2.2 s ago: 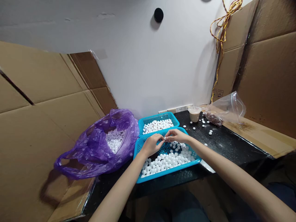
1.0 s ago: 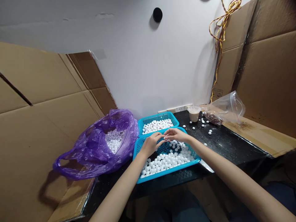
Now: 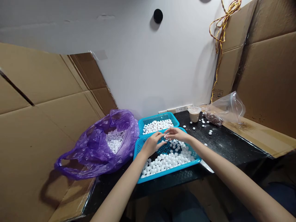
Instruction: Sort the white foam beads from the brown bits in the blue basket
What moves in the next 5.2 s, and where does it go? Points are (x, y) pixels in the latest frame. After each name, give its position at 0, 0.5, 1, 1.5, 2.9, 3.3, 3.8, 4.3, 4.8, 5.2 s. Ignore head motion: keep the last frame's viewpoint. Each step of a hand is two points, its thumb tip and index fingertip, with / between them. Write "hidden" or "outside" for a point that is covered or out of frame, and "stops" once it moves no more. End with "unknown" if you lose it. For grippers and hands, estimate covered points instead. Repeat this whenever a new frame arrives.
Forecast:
left hand: (165, 142)/(166, 137) (156, 134)/(156, 133) (155, 135)/(156, 135) (157, 147)/(157, 147) (161, 144)/(164, 143) (164, 143)/(166, 143) (165, 141)/(166, 144) (165, 141)/(164, 138) (162, 136)/(161, 132) (162, 136)/(159, 135)
right hand: (165, 137)/(165, 134) (164, 136)/(165, 134) (165, 139)/(165, 138) (168, 141)/(167, 142) (167, 140)/(168, 138) (166, 141)/(166, 140) (165, 142)/(165, 141) (165, 139)/(165, 138) stops

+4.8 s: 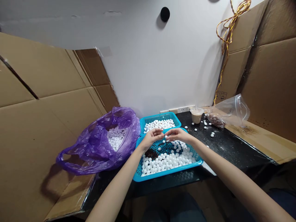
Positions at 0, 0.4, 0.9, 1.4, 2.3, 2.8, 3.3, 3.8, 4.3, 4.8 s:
left hand: (164, 135)/(163, 132) (164, 135)/(161, 134) (165, 137)/(161, 135) (166, 138)/(163, 136) (167, 138)/(167, 139) (167, 135)/(165, 137) (161, 140)/(161, 141) (161, 145)/(163, 145) (159, 147)/(164, 145) (160, 147)/(163, 147)
right hand: (167, 138)/(165, 136) (168, 138)/(166, 135) (168, 140)/(167, 137) (169, 140)/(167, 137) (168, 141)/(168, 137) (168, 139)/(168, 137) (172, 130)/(172, 128) (171, 131)/(170, 131) (169, 141)/(169, 142) (170, 141)/(170, 142)

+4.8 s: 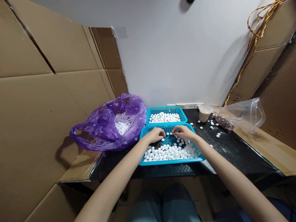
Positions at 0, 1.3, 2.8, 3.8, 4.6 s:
left hand: (162, 137)/(165, 138) (165, 135)/(167, 133) (170, 133)/(170, 132) stops

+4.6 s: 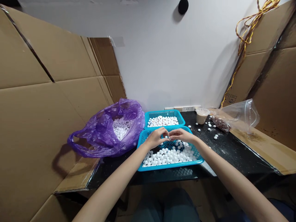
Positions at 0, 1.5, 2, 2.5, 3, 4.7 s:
left hand: (169, 139)/(168, 137) (170, 138)/(171, 137) (170, 139)/(171, 139) (170, 139)/(171, 138) (158, 128)/(159, 125) (161, 131)/(162, 130)

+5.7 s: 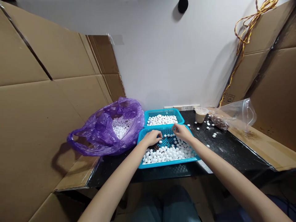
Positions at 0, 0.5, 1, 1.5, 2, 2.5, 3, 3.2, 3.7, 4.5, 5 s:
left hand: (161, 139)/(162, 139) (163, 135)/(164, 136) (167, 135)/(168, 136) (167, 129)/(168, 131) (168, 129)/(169, 131) (168, 129)/(170, 131) (168, 130)/(170, 131) (169, 130)/(169, 131) (169, 129)/(170, 130) (169, 127)/(169, 129) (165, 128)/(162, 125)
right hand: (175, 131)/(172, 131) (173, 139)/(173, 138) (169, 133)/(170, 132) (170, 132)/(168, 129) (170, 132)/(169, 129) (170, 132)/(169, 129) (170, 132)/(169, 129) (170, 131)/(169, 129) (170, 131)/(169, 129) (170, 130)/(168, 128) (169, 132)/(166, 126)

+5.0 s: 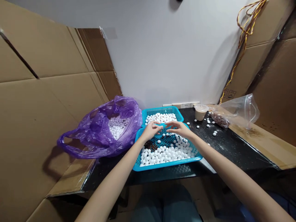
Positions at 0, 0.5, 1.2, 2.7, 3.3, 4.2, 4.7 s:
left hand: (163, 127)/(160, 125) (149, 127)/(154, 122) (153, 125)/(154, 124) (158, 139)/(158, 140) (163, 133)/(160, 135) (165, 134)/(162, 137) (164, 131)/(162, 133)
right hand: (167, 131)/(165, 126) (167, 135)/(166, 134) (168, 134)/(167, 135) (170, 139)/(170, 140) (170, 147)/(172, 145) (168, 141)/(169, 140) (167, 133)/(167, 131)

